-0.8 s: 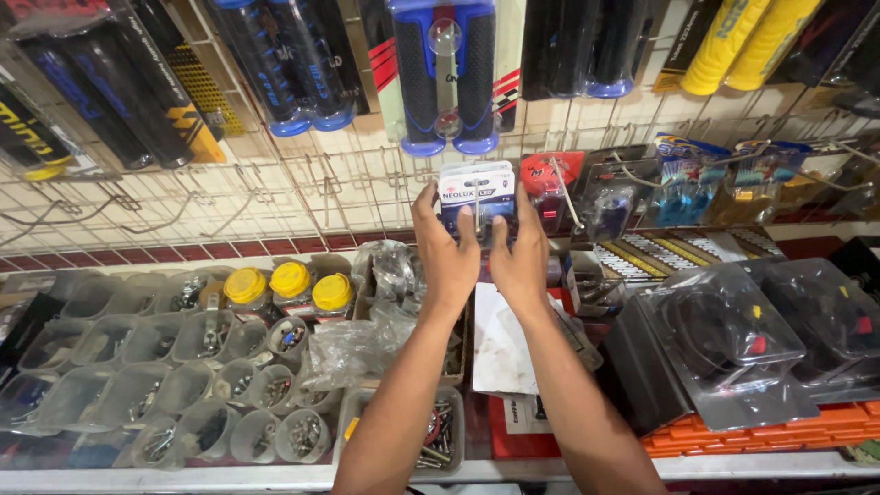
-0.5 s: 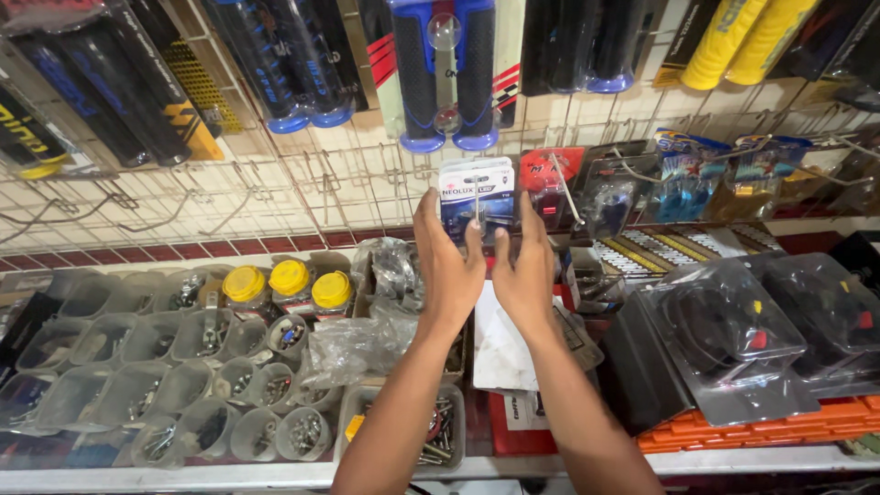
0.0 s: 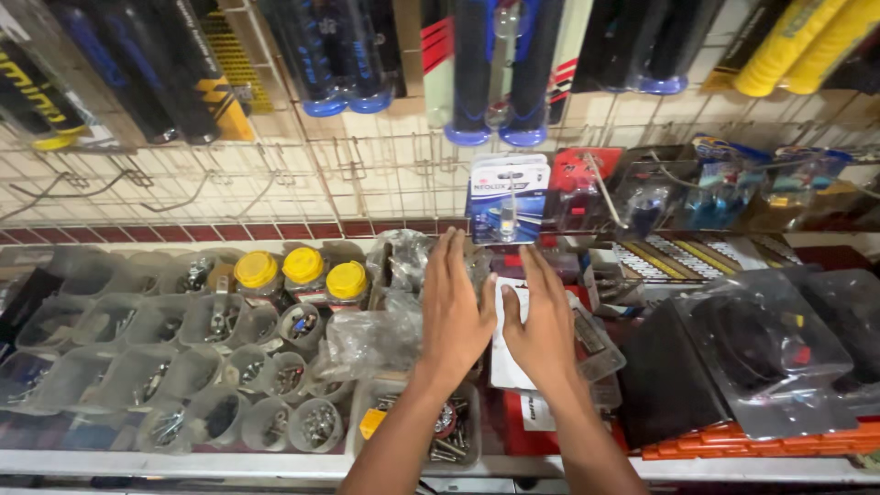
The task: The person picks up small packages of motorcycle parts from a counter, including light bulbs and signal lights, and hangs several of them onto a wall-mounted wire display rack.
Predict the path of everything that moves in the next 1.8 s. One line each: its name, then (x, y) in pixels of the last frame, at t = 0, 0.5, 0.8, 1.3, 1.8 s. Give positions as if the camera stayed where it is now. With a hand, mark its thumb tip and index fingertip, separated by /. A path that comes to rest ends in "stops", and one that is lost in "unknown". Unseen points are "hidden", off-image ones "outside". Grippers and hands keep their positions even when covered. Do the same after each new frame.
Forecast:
left hand: (490, 277)/(458, 231) (474, 321)/(453, 276) (476, 343)/(456, 297) (483, 406)/(453, 366) outside
right hand: (509, 289)/(526, 246) (490, 331)/(493, 291) (494, 347)/(492, 306) (505, 404)/(492, 363) outside/(417, 476)

